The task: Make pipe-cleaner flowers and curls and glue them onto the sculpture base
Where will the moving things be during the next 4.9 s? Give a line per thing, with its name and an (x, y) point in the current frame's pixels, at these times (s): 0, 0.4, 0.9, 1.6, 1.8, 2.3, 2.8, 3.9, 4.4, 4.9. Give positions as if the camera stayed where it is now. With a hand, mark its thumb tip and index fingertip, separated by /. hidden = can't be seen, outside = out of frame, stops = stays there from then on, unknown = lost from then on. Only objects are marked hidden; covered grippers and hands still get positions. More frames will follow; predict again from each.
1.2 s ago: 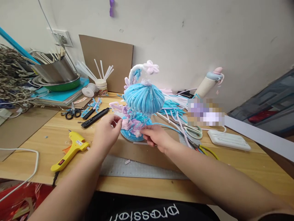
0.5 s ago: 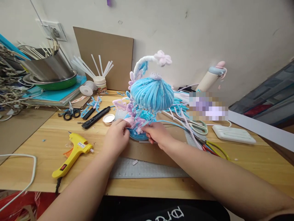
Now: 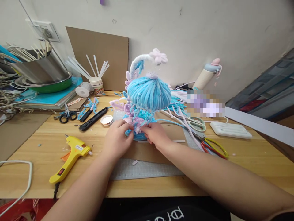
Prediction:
left hand: (131, 131)/(134, 131) (128, 129)/(131, 129) (125, 128)/(126, 128) stops
right hand: (140, 127)/(144, 132) (144, 128)/(143, 129) (142, 131)/(138, 130) (137, 132)/(137, 128) (137, 131)/(137, 129) (137, 132)/(138, 129) (141, 137)/(137, 131) unknown

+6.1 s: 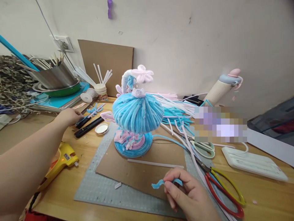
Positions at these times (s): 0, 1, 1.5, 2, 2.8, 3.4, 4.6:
wavy blue pipe-cleaner curl: (165, 182) (170, 173) (173, 159) (173, 163) (176, 165) hidden hidden
wavy blue pipe-cleaner curl: (83, 117) (58, 105) (157, 181) (148, 181) (154, 179) (168, 159) (156, 150)
left hand: (85, 116)/(81, 116) (70, 113)/(69, 111) (160, 184)/(164, 180) (154, 180)/(161, 171) (156, 182)/(152, 180) (123, 158)/(119, 147) (116, 141)/(118, 128)
right hand: (164, 179)/(165, 184) (168, 174)/(168, 173) (174, 162)/(168, 158) (170, 175)/(167, 178) (158, 191)/(162, 190) (168, 167)/(167, 171) (156, 153)/(156, 156)

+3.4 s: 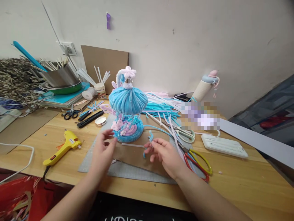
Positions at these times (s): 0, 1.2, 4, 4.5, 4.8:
yellow hot glue gun: (66, 145) (66, 145) (66, 145) (68, 145) (76, 149)
wavy blue pipe-cleaner curl: (151, 138) (143, 133) hidden hidden hidden
left hand: (117, 138)/(114, 132) (112, 130)/(114, 120) (59, 151)/(60, 148) (65, 151)/(62, 147) (70, 158)/(77, 156)
right hand: (150, 142)/(150, 147) (143, 135)/(143, 138) (126, 121)/(126, 122) unknown

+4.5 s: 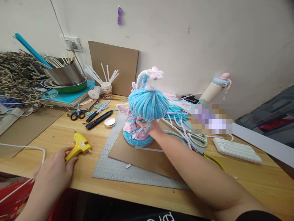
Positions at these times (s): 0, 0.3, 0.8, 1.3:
yellow hot glue gun: (78, 147) (91, 153) (119, 184) (124, 194)
wavy blue pipe-cleaner curl: hidden hidden (164, 152) (160, 168)
left hand: (76, 154)/(71, 150) (87, 164)/(91, 161) (126, 202)/(132, 182) outside/(130, 199)

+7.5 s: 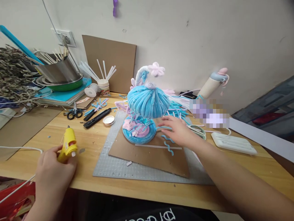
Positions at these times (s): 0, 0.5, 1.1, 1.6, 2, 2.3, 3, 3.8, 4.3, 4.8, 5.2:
yellow hot glue gun: (68, 145) (97, 152) (139, 163) (147, 171) (146, 170) (147, 170) (147, 173) (147, 173) (135, 171) (102, 154) (84, 144)
wavy blue pipe-cleaner curl: (169, 149) (168, 146) (177, 146) (177, 151) (178, 152) (178, 151) (181, 150) (181, 154) (184, 145) (159, 129) (150, 123)
right hand: (161, 130)/(158, 128) (168, 147)/(169, 148) (176, 145)/(173, 148) (177, 152)/(173, 154) (178, 153)/(174, 154) (179, 153)/(175, 155) (181, 152)/(177, 154) (180, 156)/(179, 160) (185, 146)/(180, 148) (157, 133)/(157, 135) (148, 126)/(147, 127)

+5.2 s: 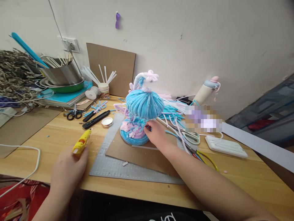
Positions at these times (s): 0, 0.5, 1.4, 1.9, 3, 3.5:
right hand: (145, 127)/(144, 129) (145, 128)/(143, 130) (145, 125)/(141, 124) (143, 126)/(140, 124) (142, 127)/(141, 127) (159, 122)/(153, 123)

